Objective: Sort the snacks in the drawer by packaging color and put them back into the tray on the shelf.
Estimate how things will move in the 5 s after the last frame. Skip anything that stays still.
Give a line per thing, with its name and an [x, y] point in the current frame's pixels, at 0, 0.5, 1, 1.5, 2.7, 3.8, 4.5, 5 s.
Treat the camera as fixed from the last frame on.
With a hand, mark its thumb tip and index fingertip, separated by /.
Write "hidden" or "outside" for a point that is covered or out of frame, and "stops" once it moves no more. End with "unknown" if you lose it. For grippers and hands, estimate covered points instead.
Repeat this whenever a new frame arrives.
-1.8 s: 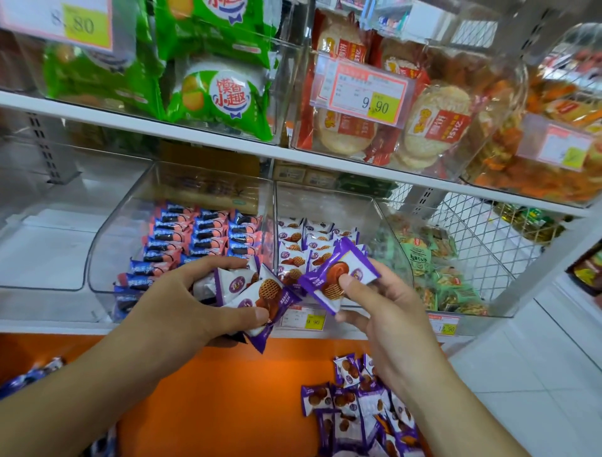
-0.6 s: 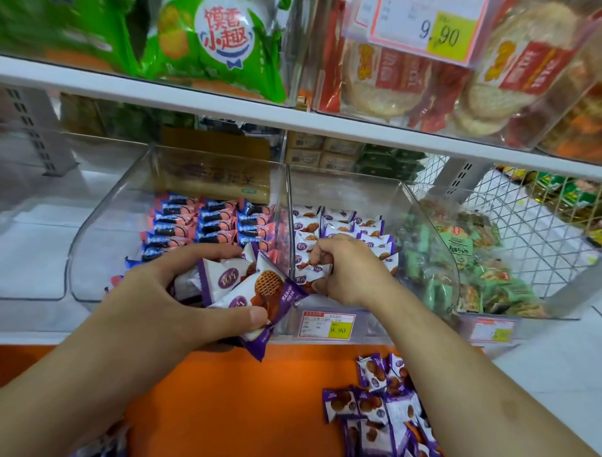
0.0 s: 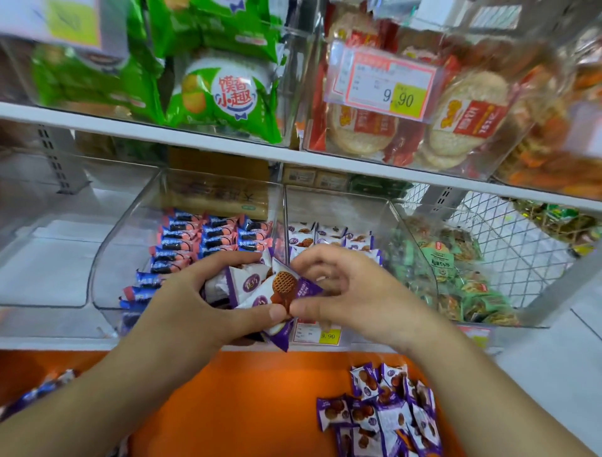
purple and white snack packet: [280, 298] [343, 278] [340, 290] [336, 296] [345, 301] stops
purple and white snack packet: [248, 281] [285, 280] [285, 290] [285, 291] [397, 292] hidden hidden hidden
purple and white snack packet: [216, 287] [240, 286] [239, 291] [239, 291] [354, 285] [326, 275] [298, 286] [306, 300]
purple and white snack packet: hidden hidden hidden hidden hidden [302, 328] [274, 323] [254, 287]
left hand: [279, 322]/[270, 262] [281, 283]/[281, 259] [278, 293]/[279, 264] [276, 293]/[281, 267] [360, 276]/[381, 257] [297, 314]/[306, 296] [292, 287]/[297, 281] [266, 284]/[271, 266]
right hand: [289, 305]/[290, 275] [351, 291]/[350, 268] [344, 299]/[347, 284] [340, 302]/[339, 277] [399, 294]/[400, 278] [342, 291]/[346, 271] [310, 291]/[312, 265] [310, 306]/[306, 290]

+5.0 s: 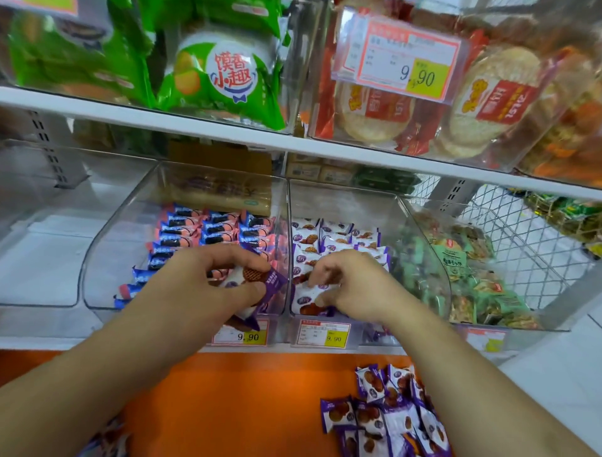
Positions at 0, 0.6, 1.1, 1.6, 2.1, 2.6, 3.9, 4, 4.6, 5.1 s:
purple and white snack packet: [255, 288] [263, 292] [297, 275] [334, 288] [319, 306] [317, 308] [326, 308] stops
left hand: [269, 283]/[274, 264] [266, 290]/[284, 259] [303, 306]/[300, 256] [294, 295]/[302, 243] [294, 289]/[308, 243] [290, 294]/[306, 245] [287, 289]/[302, 242] stops
right hand: [316, 305]/[312, 289] [315, 300]/[314, 288] [309, 277]/[306, 265] [336, 291]/[344, 276] [326, 316]/[321, 305] [386, 308]/[375, 297] [334, 309]/[322, 298] [331, 309]/[319, 299] [334, 309]/[323, 297] [337, 305]/[331, 297]

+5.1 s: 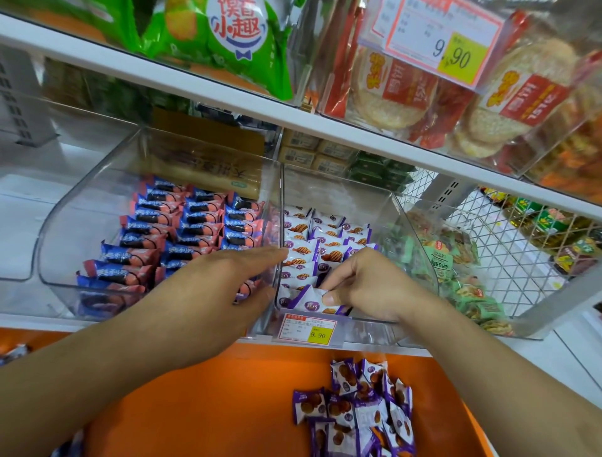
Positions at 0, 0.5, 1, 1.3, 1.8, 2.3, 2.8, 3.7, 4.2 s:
purple and white snack packet: [315, 301] [304, 302] [299, 302] [295, 302] [295, 299] [309, 306] stops
purple and white snack packet: hidden hidden hidden hidden hidden hidden outside [345, 422] [325, 373]
purple and white snack packet: hidden hidden hidden hidden hidden hidden hidden outside [297, 426]
left hand: [276, 281]/[296, 232] [276, 281]/[296, 231] [277, 280]/[297, 231] [276, 282]/[295, 233] [277, 283]/[297, 233] [279, 286]/[299, 236] outside/[327, 456] outside/[293, 440] [338, 384]/[333, 356]
right hand: [324, 300]/[318, 291] [309, 306]/[309, 292] [298, 304]/[306, 296] [293, 307]/[303, 297] [295, 305]/[302, 295] [372, 282]/[356, 274] [374, 441]/[362, 412] [344, 449]/[348, 423] [318, 436]/[321, 343]

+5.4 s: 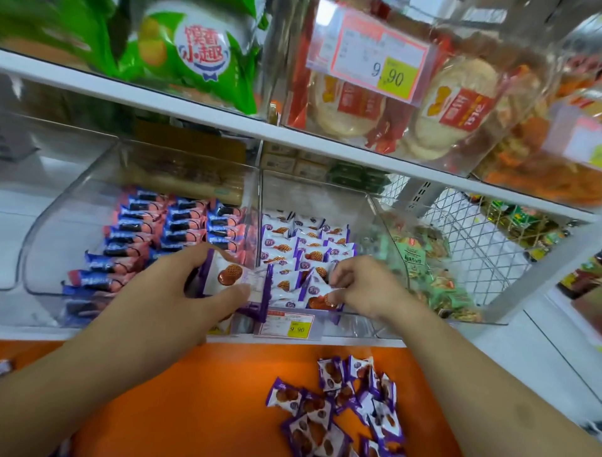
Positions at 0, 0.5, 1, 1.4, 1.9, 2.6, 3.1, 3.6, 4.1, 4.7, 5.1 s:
purple and white snack packet: [236, 283] [235, 282] [238, 282] [242, 278] [291, 242] [276, 271] [339, 249] [331, 295] [328, 301] stops
left hand: [253, 284]/[236, 277] [255, 287]/[234, 286] [252, 283]/[238, 280] [253, 282]/[246, 271] [259, 243]/[263, 261] [264, 283]/[265, 260] [252, 282]/[257, 263] [251, 288]/[262, 261] stops
right hand: [330, 302]/[332, 290] [325, 304]/[332, 292] [321, 293]/[315, 270] [326, 274]/[320, 258] [292, 261]/[298, 239] [285, 278]/[290, 239] [341, 257]/[344, 237] [336, 301]/[324, 281] [331, 303]/[338, 286] [337, 313]/[328, 290] [336, 305]/[336, 297]

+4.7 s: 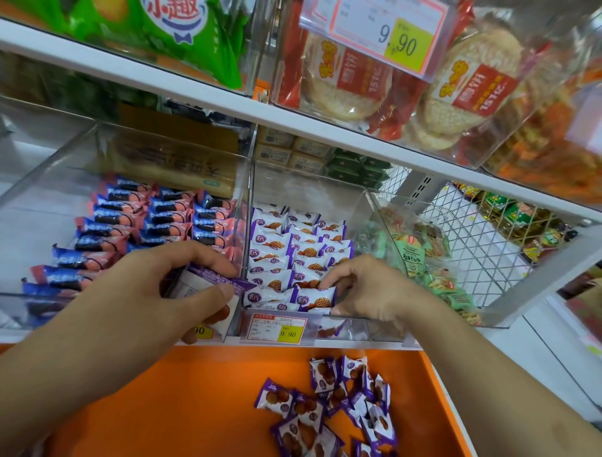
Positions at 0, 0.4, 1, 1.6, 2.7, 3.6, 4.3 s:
purple and white snack packet: [315, 300] [318, 302] [324, 325] stops
purple and white snack packet: [211, 300] [212, 300] [225, 291] [253, 285] [321, 304] [310, 300] [328, 307]
left hand: [231, 296]/[242, 265] [234, 294]/[244, 263] [228, 293]/[244, 232] [238, 319]/[266, 293] [242, 310]/[253, 242] [240, 312]/[253, 246] [246, 332]/[269, 259]
right hand: [331, 315]/[322, 290] [330, 306]/[330, 298] [335, 273]/[329, 273] [283, 285]/[277, 258] [331, 298]/[328, 300] [318, 312]/[317, 306] [369, 285]/[361, 287]

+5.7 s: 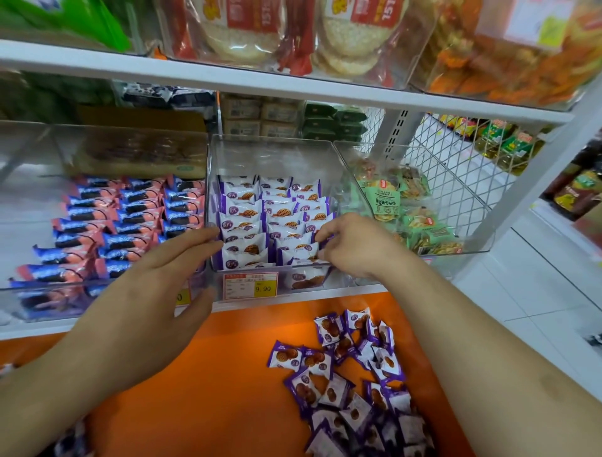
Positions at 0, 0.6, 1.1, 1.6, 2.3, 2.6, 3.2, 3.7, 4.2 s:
purple and white snack packets: [286, 357] [286, 357] [286, 357] [286, 357] [316, 378] [305, 388] [260, 388] [209, 373] [150, 251]
purple and white snack packets: hidden hidden hidden [376, 369] [363, 355] [360, 371] [366, 368] [321, 355] [266, 214]
left hand: [212, 291]/[221, 235] [213, 288]/[224, 238] [217, 291]/[227, 239] [275, 392]/[292, 347] [317, 398]/[321, 355] [306, 405]/[303, 369] [274, 390]/[264, 365] [208, 402]/[248, 352] [153, 256]/[164, 241]
right hand: [322, 252]/[314, 240] [305, 262]/[304, 249] [303, 261]/[296, 234] [346, 324]/[331, 316] [363, 380]/[364, 329] [353, 391]/[368, 353] [372, 384]/[360, 361] [284, 385]/[279, 325] [248, 222]/[253, 193]

